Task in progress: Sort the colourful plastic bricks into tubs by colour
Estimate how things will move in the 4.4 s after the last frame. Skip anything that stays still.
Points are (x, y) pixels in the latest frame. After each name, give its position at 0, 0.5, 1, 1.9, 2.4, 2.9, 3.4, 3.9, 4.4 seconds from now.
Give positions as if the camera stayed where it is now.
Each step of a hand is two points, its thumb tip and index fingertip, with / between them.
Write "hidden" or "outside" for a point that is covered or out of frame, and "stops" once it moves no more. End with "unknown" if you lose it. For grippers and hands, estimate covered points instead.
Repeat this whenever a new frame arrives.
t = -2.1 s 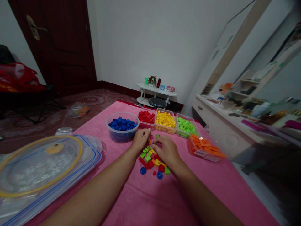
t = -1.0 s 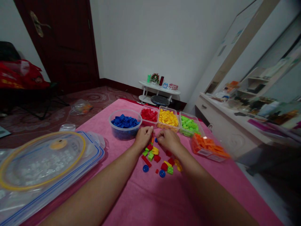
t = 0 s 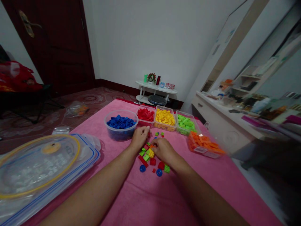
wide yellow brick: (150, 153) (150, 153) (150, 153) (150, 153) (152, 155) (154, 150) (156, 145) hidden hidden
right hand: (154, 148)/(151, 148) (198, 133)/(197, 131) (208, 135)/(208, 134) (208, 135)/(209, 134) (155, 159)/(146, 154) (156, 144)/(156, 144) (159, 146)/(157, 145) (172, 117)/(173, 115) (161, 151)/(158, 149)

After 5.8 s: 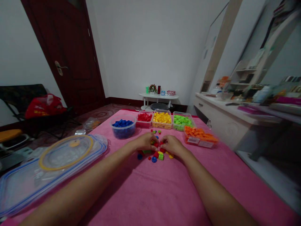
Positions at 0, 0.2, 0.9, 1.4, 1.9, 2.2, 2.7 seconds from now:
square red brick: hidden hidden (162, 138) (160, 129) hidden hidden hidden
left hand: (158, 149)/(158, 145) (159, 146)/(159, 146) (155, 139)/(155, 138) (151, 129)/(156, 132) (148, 107)/(149, 109) (160, 121)/(160, 122) (158, 135)/(162, 136)
right hand: (162, 146)/(161, 145) (165, 143)/(162, 142) (162, 143)/(160, 141) (158, 133)/(157, 129) (167, 128)/(166, 129) (168, 133)/(166, 134) (166, 138)/(163, 138)

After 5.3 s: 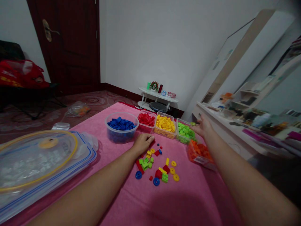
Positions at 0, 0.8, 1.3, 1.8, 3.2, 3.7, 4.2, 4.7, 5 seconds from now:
square green brick: (165, 178) (165, 178) (165, 178) (165, 178) (165, 178) (165, 178) (165, 178) (166, 177) (161, 154)
bunch of green bricks: (146, 163) (146, 163) (145, 162) (153, 160) (158, 159) hidden hidden hidden hidden
right hand: (201, 113)/(196, 115) (158, 158)/(154, 154) (145, 168)/(139, 159) (154, 162)/(149, 154) (158, 161)/(154, 156) (184, 126)/(185, 120) (162, 156)/(161, 155) (165, 180)/(165, 175) (159, 156)/(158, 152)

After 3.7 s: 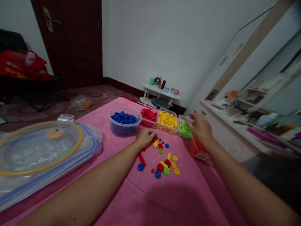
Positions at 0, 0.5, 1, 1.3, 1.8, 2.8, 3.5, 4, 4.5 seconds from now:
square green brick: (166, 171) (166, 171) (167, 171) (163, 149) hidden hidden hidden hidden hidden
cluster of yellow bricks: (156, 144) (156, 144) (156, 144) (156, 144) (156, 144) (157, 141) (176, 128) hidden hidden
right hand: (187, 122)/(188, 117) (164, 151)/(162, 149) (166, 173)/(166, 168) (161, 151)/(159, 147) (181, 131)/(183, 131) (157, 143)/(157, 141) (173, 128)/(173, 125) (199, 174)/(197, 171) (193, 145)/(190, 145)

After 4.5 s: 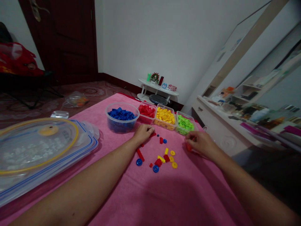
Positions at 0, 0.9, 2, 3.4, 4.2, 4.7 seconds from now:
long yellow brick: (161, 159) (161, 159) (161, 159) (174, 136) (160, 143) hidden
left hand: (154, 129)/(153, 134) (154, 129)/(153, 134) (154, 129)/(153, 134) (171, 139)/(170, 140) (168, 137)/(168, 140) unknown
right hand: (190, 140)/(187, 140) (170, 154)/(164, 151) (178, 160)/(175, 159) (178, 137)/(178, 134) (174, 140)/(172, 139) (172, 144)/(170, 139)

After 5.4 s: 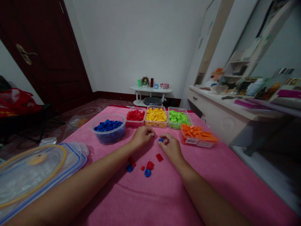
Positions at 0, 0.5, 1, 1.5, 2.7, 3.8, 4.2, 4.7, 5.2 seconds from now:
small blue disc: (161, 140) (160, 137) (132, 120) hidden hidden hidden hidden hidden hidden
left hand: (154, 135)/(156, 136) (154, 133)/(158, 139) (134, 111)/(139, 116) (137, 124)/(140, 122) (146, 119)/(149, 119) (125, 157)/(129, 161) (129, 161)/(133, 164) (135, 110)/(137, 106) (133, 173)/(139, 169)
right hand: (161, 142)/(159, 138) (160, 140)/(160, 132) (161, 137)/(161, 133) (160, 138)/(159, 135) (160, 138)/(159, 137) (159, 139)/(157, 139) (159, 139)/(157, 141) (159, 139)/(157, 142) (158, 141)/(157, 144)

